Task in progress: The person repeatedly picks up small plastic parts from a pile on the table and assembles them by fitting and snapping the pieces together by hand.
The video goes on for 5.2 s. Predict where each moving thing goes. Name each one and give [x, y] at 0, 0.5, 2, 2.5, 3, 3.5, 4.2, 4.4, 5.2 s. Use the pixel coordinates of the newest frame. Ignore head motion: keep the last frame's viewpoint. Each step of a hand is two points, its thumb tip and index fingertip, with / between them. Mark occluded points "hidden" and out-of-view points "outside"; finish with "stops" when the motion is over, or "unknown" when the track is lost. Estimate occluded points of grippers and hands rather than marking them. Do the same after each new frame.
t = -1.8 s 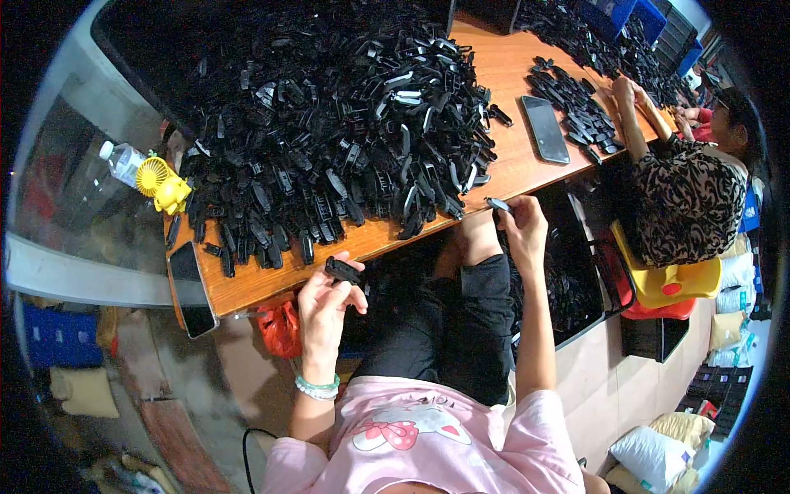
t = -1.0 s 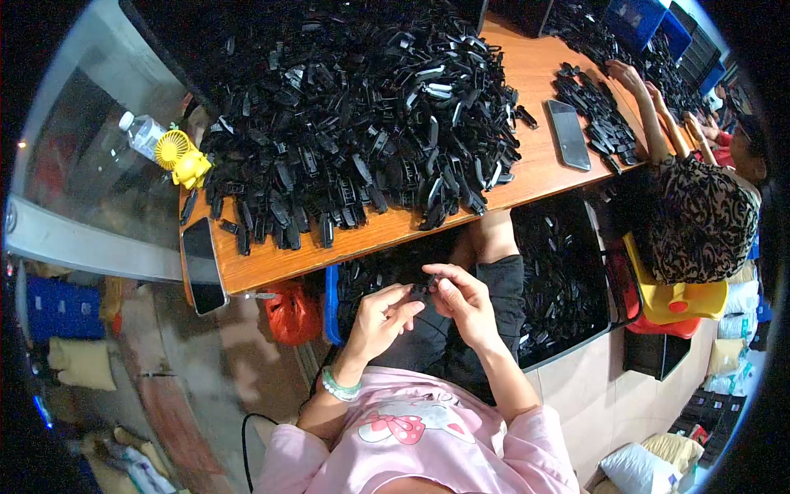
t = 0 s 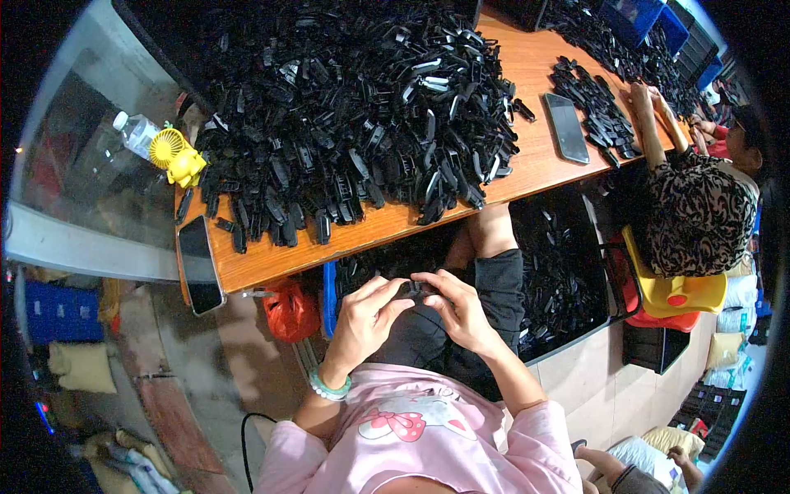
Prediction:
black plastic clip body: hidden hidden [324, 233] [394, 264] [416, 276] [406, 275] hidden hidden hidden
black plastic clip cover: hidden hidden [506, 186] [504, 181] [444, 266] [417, 276] hidden hidden hidden
black plastic clip cover: hidden hidden hidden [522, 165] [518, 163] [518, 163] [518, 163] [518, 163] [532, 192]
left hand: [409, 296]/[402, 275] [405, 296]/[400, 280] [331, 235]/[317, 231] [404, 269]/[399, 256] [421, 287]/[414, 271] [409, 282]/[401, 263] [373, 237]/[367, 232] [348, 211]/[335, 206] [333, 234]/[323, 235]
right hand: [422, 297]/[415, 272] [417, 304]/[414, 278] [499, 184]/[511, 175] [517, 177]/[510, 173] [450, 268]/[439, 244] [421, 289]/[413, 257] [401, 291]/[401, 263] [426, 272]/[422, 254] [531, 195]/[532, 185]

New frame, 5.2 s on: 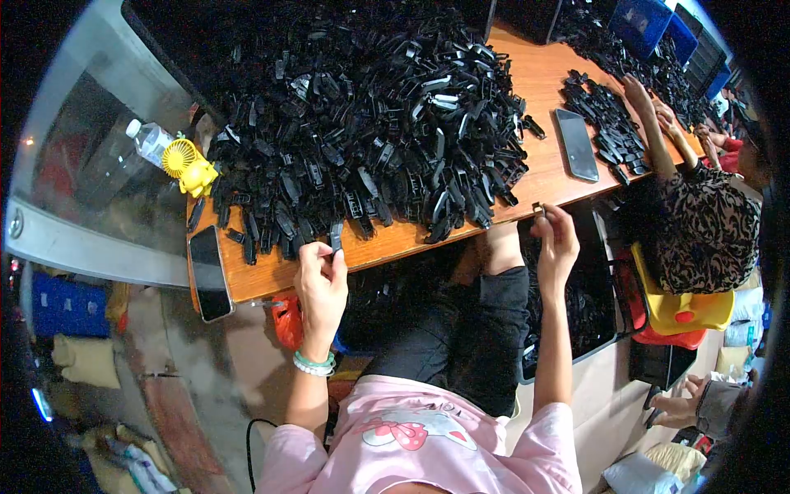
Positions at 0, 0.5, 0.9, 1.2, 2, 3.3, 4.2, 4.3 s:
black plastic clip body: [336, 238] [396, 301] [394, 301] [386, 308] hidden hidden hidden hidden
black plastic clip cover: [539, 211] [413, 301] [405, 302] [401, 308] hidden hidden hidden hidden
black plastic clip body: hidden hidden hidden hidden hidden [360, 272] [401, 284] [400, 286]
black plastic clip cover: hidden hidden hidden hidden hidden [527, 150] [420, 283] [418, 285]
left hand: [341, 250]/[331, 250] [402, 308]/[392, 286] [398, 308]/[390, 290] [387, 312]/[390, 293] [335, 228]/[327, 221] [358, 274]/[362, 261] [400, 296]/[392, 277] [398, 297]/[388, 277]
right hand: [539, 214]/[540, 204] [414, 308]/[404, 281] [405, 316]/[400, 287] [398, 318]/[401, 290] [526, 195]/[518, 172] [527, 151]/[529, 142] [427, 292]/[415, 264] [424, 297]/[412, 268]

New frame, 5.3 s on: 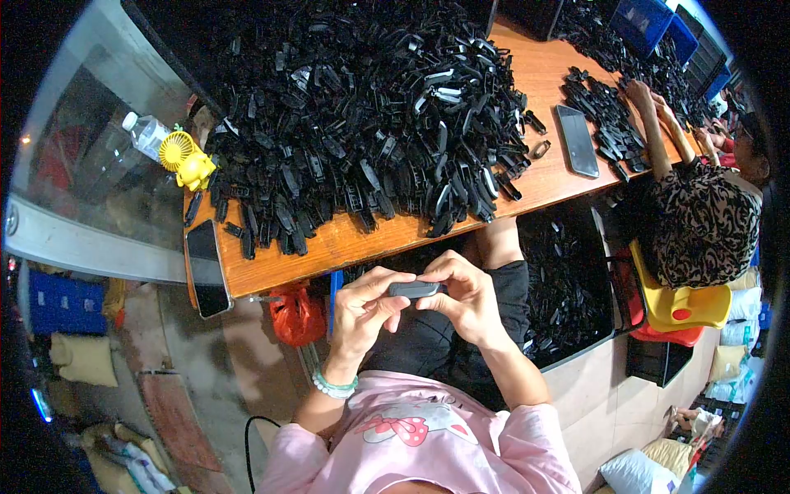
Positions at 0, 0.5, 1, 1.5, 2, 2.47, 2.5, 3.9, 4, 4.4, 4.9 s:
black plastic clip body: [367, 220] [355, 230] [345, 239] [408, 281] [405, 281] [400, 292] [391, 295] hidden hidden hidden hidden
black plastic clip cover: hidden hidden [528, 166] [423, 282] [413, 281] [412, 290] [404, 293] hidden hidden hidden hidden
black plastic clip body: hidden hidden hidden [350, 219] [350, 219] [350, 219] [350, 219] [416, 269] [417, 271] [417, 280] [401, 286]
black plastic clip frame: [539, 149] [539, 149] [539, 149] [539, 149] [539, 149] [539, 149] [539, 149] [435, 269] [433, 272] [425, 281] [415, 285]
left hand: [402, 291]/[408, 271] [374, 220]/[357, 220] [350, 246]/[338, 227] [412, 294]/[400, 269] [419, 287]/[410, 266] [387, 269]/[398, 266] [378, 256]/[383, 254] [416, 283]/[408, 261] [414, 283]/[406, 263] [425, 290]/[416, 265] [393, 262]/[396, 254]
right hand: [414, 301]/[417, 276] [511, 201]/[506, 186] [531, 176]/[531, 156] [426, 296]/[416, 255] [417, 297]/[410, 261] [410, 294]/[415, 277] [407, 297]/[410, 279] [440, 276]/[426, 242] [436, 282]/[423, 248] [430, 295]/[422, 262] [414, 289]/[414, 271]

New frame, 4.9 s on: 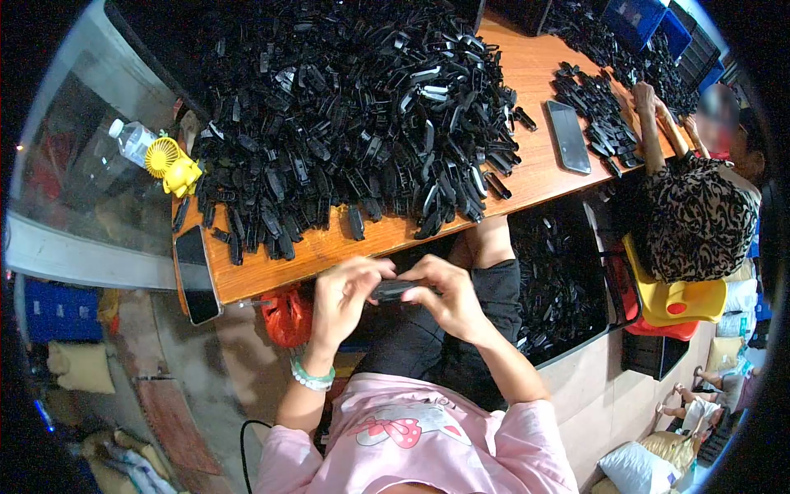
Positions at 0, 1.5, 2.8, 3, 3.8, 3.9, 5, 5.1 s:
black plastic clip body: [355, 224] [409, 291] hidden hidden hidden hidden hidden hidden
black plastic clip cover: [497, 185] [422, 292] hidden hidden hidden hidden hidden hidden
black plastic clip body: [372, 210] [372, 210] [391, 215] [407, 236] [397, 257] [400, 263] [410, 283] [412, 282]
black plastic clip cover: hidden hidden hidden hidden [436, 215] [439, 224] [423, 284] [424, 281]
left hand: [380, 266]/[383, 257] [416, 300]/[406, 279] [389, 218]/[382, 226] [407, 243]/[400, 247] [397, 262]/[390, 262] [398, 265]/[393, 252] [408, 286]/[414, 269] [403, 272]/[407, 262]
right hand: [402, 293]/[402, 274] [422, 303]/[416, 265] [431, 210]/[432, 190] [431, 213]/[442, 193] [420, 219]/[436, 217] [423, 234]/[442, 219] [421, 292]/[425, 271] [418, 292]/[420, 273]

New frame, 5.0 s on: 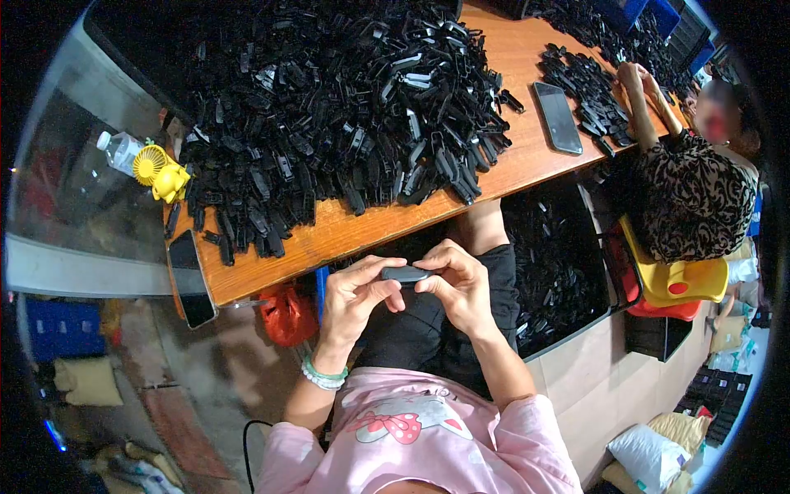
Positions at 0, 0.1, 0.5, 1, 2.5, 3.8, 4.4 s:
black plastic clip body: [354, 201] [354, 201] [362, 202] [364, 217] [400, 267] hidden hidden
black plastic clip cover: hidden hidden hidden [482, 156] [417, 269] hidden hidden
black plastic clip cover: hidden hidden hidden hidden hidden [420, 211] [403, 214]
left hand: [396, 277]/[402, 259] [391, 263]/[395, 252] [349, 208]/[358, 189] [362, 217]/[355, 205] [404, 273]/[400, 246] [378, 239]/[369, 225] [383, 233]/[376, 213]
right hand: [411, 283]/[414, 261] [408, 283]/[409, 264] [480, 191]/[481, 187] [483, 158]/[490, 152] [415, 280]/[420, 239] [411, 211]/[422, 192] [403, 220]/[414, 197]

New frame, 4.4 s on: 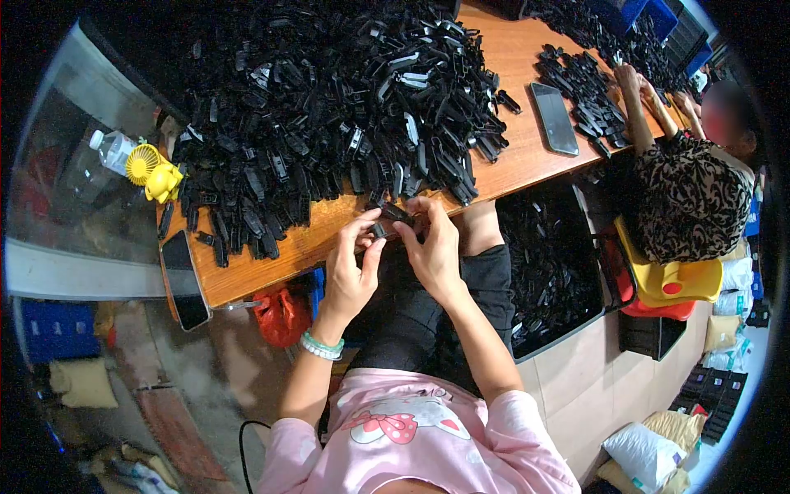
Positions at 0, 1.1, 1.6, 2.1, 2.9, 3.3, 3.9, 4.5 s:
black plastic clip body: [378, 231] [357, 220] [355, 223] [352, 257] [334, 338] [323, 404] [378, 284] [368, 283]
black plastic clip cover: [399, 215] [384, 213] [384, 211] [396, 234] [355, 297] [368, 286] [390, 283] [383, 282]
left hand: [379, 235]/[372, 214] [357, 225]/[349, 202] [361, 226]/[352, 202] [344, 256]/[348, 228] outside [335, 433]/[331, 392] [377, 290]/[365, 269] [366, 288]/[368, 268]
right hand: [399, 221]/[410, 198] [387, 225]/[390, 197] [380, 217]/[390, 197] [392, 243]/[391, 224] [353, 304]/[352, 293] [369, 295]/[364, 272] [401, 296]/[383, 260] [377, 297]/[380, 269]

